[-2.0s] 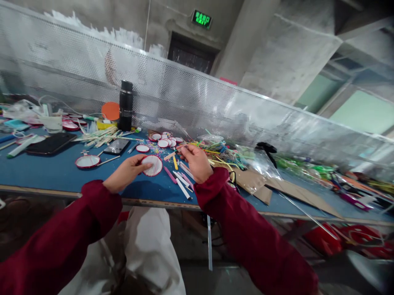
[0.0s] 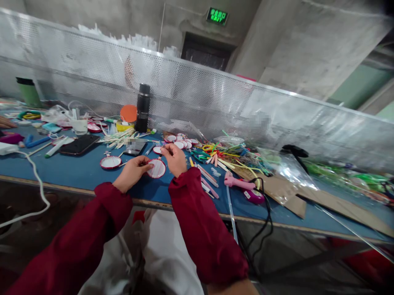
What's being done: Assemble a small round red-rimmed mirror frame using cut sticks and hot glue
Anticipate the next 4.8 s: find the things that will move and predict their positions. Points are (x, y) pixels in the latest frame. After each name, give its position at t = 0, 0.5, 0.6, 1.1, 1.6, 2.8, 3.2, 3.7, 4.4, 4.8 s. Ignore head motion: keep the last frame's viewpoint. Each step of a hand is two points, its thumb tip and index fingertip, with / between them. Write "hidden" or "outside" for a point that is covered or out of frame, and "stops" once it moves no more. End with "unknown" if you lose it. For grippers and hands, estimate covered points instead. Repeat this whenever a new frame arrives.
left hand: (157, 165)/(151, 166) (158, 165)/(150, 166) (157, 166)/(150, 166) (156, 166)/(149, 167) (155, 166)/(148, 167) (154, 166)/(148, 167) (154, 166)/(148, 166) (152, 163)/(147, 165) (160, 163)/(158, 160) (157, 164)/(157, 162)
right hand: (162, 148)/(163, 153) (162, 148)/(162, 153) (162, 149)/(163, 153) (161, 149)/(161, 153) (160, 150)/(160, 153) (159, 151)/(160, 155) (158, 151)/(160, 156) (165, 150)/(159, 155) (164, 159)/(161, 162) (163, 161)/(162, 164)

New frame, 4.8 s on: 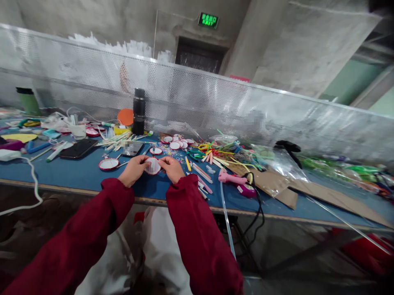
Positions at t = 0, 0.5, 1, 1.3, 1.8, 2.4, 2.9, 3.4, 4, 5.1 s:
left hand: (153, 164)/(152, 161) (153, 164)/(152, 163) (151, 164)/(151, 162) (150, 165)/(151, 162) (151, 159)/(151, 160) (151, 157)/(148, 161) (148, 159)/(147, 162) (148, 158)/(147, 162) (148, 159)/(147, 162) (158, 172)/(156, 159)

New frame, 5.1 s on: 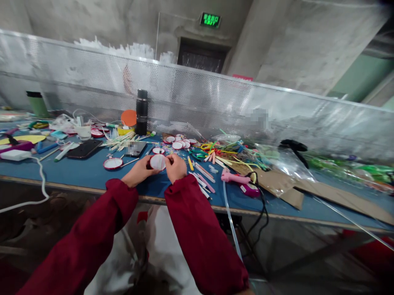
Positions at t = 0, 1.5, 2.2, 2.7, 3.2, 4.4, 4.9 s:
left hand: (161, 172)/(159, 159) (161, 172)/(159, 154) (161, 172)/(160, 156) (160, 172)/(161, 157) (158, 161)/(158, 155) (151, 157)/(151, 159) (153, 155)/(152, 158)
right hand: (166, 158)/(165, 159) (167, 157)/(165, 159) (167, 158)/(166, 160) (167, 158)/(166, 160) (164, 158)/(163, 161) (158, 161)/(159, 163) (159, 161)/(158, 163)

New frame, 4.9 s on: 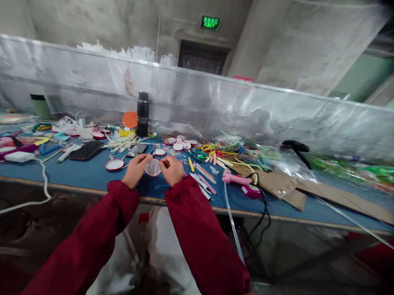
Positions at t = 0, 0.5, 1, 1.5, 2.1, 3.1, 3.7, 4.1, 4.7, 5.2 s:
left hand: (154, 156)/(153, 160) (157, 160)/(156, 160) (163, 173)/(159, 156) (161, 164)/(158, 158) (156, 159)/(155, 162) (156, 159)/(155, 162) (157, 160)/(156, 164) (156, 160)/(157, 162) (155, 159)/(155, 161) (152, 157)/(151, 156)

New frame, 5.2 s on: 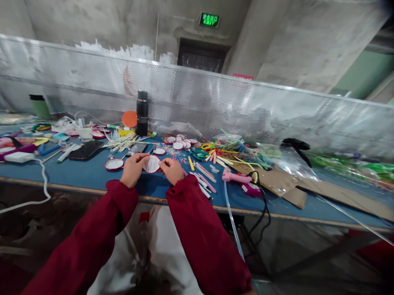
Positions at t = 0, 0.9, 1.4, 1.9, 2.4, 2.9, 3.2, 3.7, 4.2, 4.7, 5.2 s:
round red-rimmed mirror frame: (151, 164) (155, 162) (155, 162) (155, 158) (155, 161) (157, 159) stops
short pale pink stick: hidden (156, 166) (156, 165) (155, 156) hidden hidden hidden hidden hidden hidden hidden
left hand: (151, 157)/(151, 156) (157, 165)/(156, 156) (157, 165)/(156, 156) (156, 161)/(155, 158) (161, 169)/(156, 155) (159, 169)/(155, 151) (160, 169)/(155, 150) (159, 168)/(150, 148) (159, 168)/(151, 148) (159, 167)/(156, 152) (159, 167)/(157, 152)
right hand: (160, 162)/(160, 167) (163, 161)/(161, 159) (162, 161)/(161, 159) (161, 160)/(161, 160) (162, 159)/(163, 160) (163, 159)/(164, 158) (163, 159)/(164, 158) (164, 159)/(164, 156) stops

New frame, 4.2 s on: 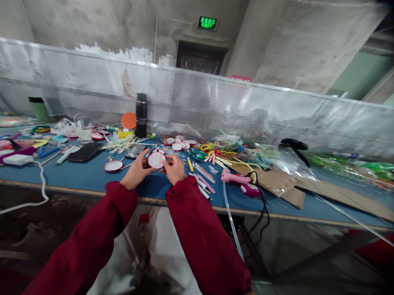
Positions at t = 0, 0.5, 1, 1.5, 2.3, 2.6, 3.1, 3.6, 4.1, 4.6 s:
round red-rimmed mirror frame: (156, 160) (158, 160) (158, 160) (156, 160) (154, 164) (153, 164) (154, 164) (152, 167) stops
left hand: (158, 169)/(150, 150) (158, 168)/(155, 153) (158, 168)/(156, 153) (159, 168)/(155, 155) (153, 163)/(154, 155) (150, 159)/(153, 158) (154, 162)/(154, 160) stops
right hand: (163, 160)/(164, 157) (164, 160)/(163, 155) (164, 161)/(163, 155) (163, 160)/(162, 157) (160, 161)/(160, 163) (160, 162)/(159, 163) (162, 163)/(160, 163) (159, 166)/(160, 166) stops

